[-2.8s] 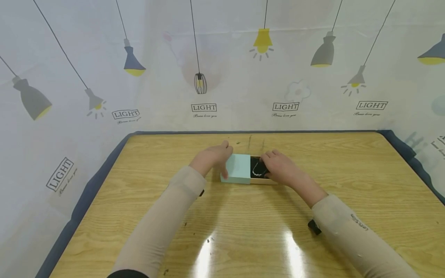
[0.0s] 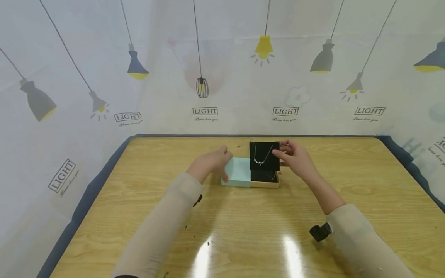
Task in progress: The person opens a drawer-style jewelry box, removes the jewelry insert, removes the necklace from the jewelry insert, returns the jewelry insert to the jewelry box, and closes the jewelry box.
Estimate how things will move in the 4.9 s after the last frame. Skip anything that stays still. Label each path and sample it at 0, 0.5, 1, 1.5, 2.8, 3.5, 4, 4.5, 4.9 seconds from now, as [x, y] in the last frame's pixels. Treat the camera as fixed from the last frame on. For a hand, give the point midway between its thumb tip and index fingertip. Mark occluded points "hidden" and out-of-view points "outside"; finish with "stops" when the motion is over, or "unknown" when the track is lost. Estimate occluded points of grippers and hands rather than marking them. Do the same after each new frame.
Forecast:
black foam jewelry insert: [265, 156] [263, 146] [260, 144] [258, 144] [256, 145] [254, 147] [253, 148] [252, 151] [252, 153]
silver necklace: [260, 161] [258, 151] [255, 149] [252, 149] [250, 150] [247, 153] [247, 155] [247, 157] [247, 159]
left hand: [231, 167] [235, 159] [238, 142] [241, 140] [243, 140] [244, 143] [244, 144] [244, 145] [243, 147]
right hand: [273, 148] [272, 139] [270, 137] [269, 136] [259, 143] [256, 147] [254, 148] [253, 151] [252, 153]

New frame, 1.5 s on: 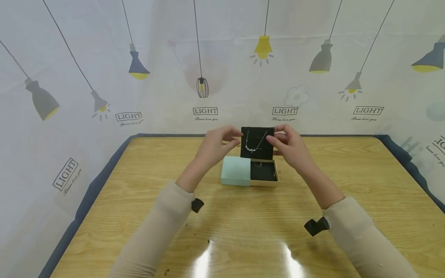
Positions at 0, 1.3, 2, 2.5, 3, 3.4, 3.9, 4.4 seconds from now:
black foam jewelry insert: [257, 143] [256, 144] [254, 146] [253, 147] [252, 150] [252, 151] [253, 152] [256, 154]
silver necklace: [252, 148] [249, 149] [247, 152] [247, 153] stops
right hand: [268, 135] [258, 142] [256, 146] [254, 147] [252, 149] [252, 152] [255, 152] [257, 153]

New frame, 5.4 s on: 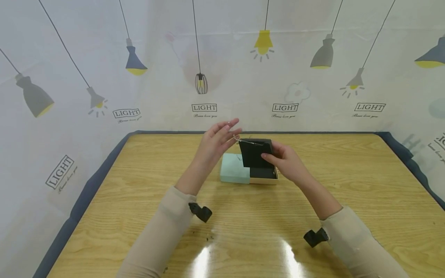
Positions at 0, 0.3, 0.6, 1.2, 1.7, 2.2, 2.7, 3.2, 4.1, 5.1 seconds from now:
black foam jewelry insert: [257, 153] [257, 153] [259, 154] [261, 154] [259, 154] [256, 155] [255, 157] [254, 158] [253, 161] [254, 164]
silver necklace: [239, 140] [238, 134] [238, 136] [238, 137] [238, 145] [242, 156] [242, 165] [244, 165] [243, 167] [242, 170]
left hand: [232, 126] [227, 118] [221, 115] [208, 112] [210, 116] [224, 124] [238, 135] [243, 141] [245, 147] [245, 154]
right hand: [259, 150] [260, 150] [261, 150] [263, 150] [262, 151] [260, 152] [258, 153] [256, 154] [253, 158] [250, 161]

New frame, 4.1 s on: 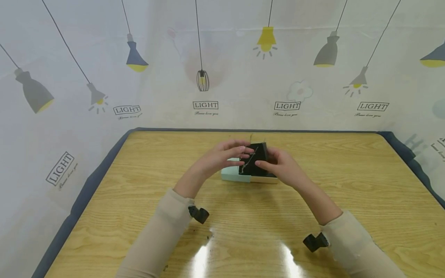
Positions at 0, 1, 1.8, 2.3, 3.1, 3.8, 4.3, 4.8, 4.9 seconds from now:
black foam jewelry insert: [254, 160] [255, 163] [255, 162] [255, 165] [256, 166] [257, 166] [255, 169] stops
silver necklace: [244, 166] [243, 168] [244, 169] [243, 171] [244, 170] [244, 171] [244, 166] [239, 160] [236, 159]
left hand: [247, 146] [247, 153] [247, 154] [246, 156] [247, 158] [247, 157] [246, 150] [239, 142] [238, 140]
right hand: [254, 157] [252, 160] [252, 158] [251, 160] [255, 162] [255, 161] [256, 164] stops

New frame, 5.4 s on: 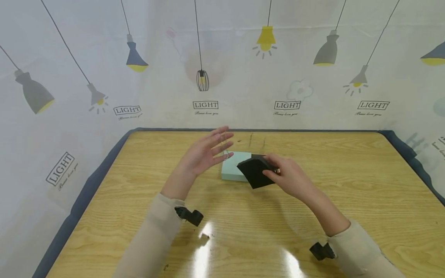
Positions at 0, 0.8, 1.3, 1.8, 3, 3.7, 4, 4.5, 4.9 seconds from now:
black foam jewelry insert: [257, 172] [260, 172] [261, 173] [264, 172] [269, 173] [270, 173] [270, 173] [271, 170] [272, 169]
silver necklace: [227, 151] [209, 150] [200, 150] [192, 149] [178, 155] [177, 160] [177, 161] [176, 165] [175, 168]
left hand: [226, 132] [205, 128] unknown
right hand: [260, 167] [263, 167] [265, 166] [267, 166] [272, 167] [272, 167] [272, 167] [273, 165] [275, 163]

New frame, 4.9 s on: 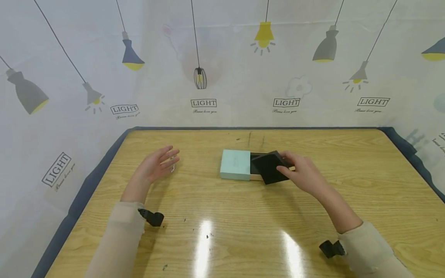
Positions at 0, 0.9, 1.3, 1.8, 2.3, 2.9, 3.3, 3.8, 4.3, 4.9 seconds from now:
black foam jewelry insert: [271, 168] [272, 166] [273, 165] [273, 165] [273, 164] [273, 163] [271, 161] stops
left hand: [174, 147] [176, 153] [175, 155] [175, 153] [183, 149] [208, 149] [223, 158] [234, 165] [239, 170] [237, 169]

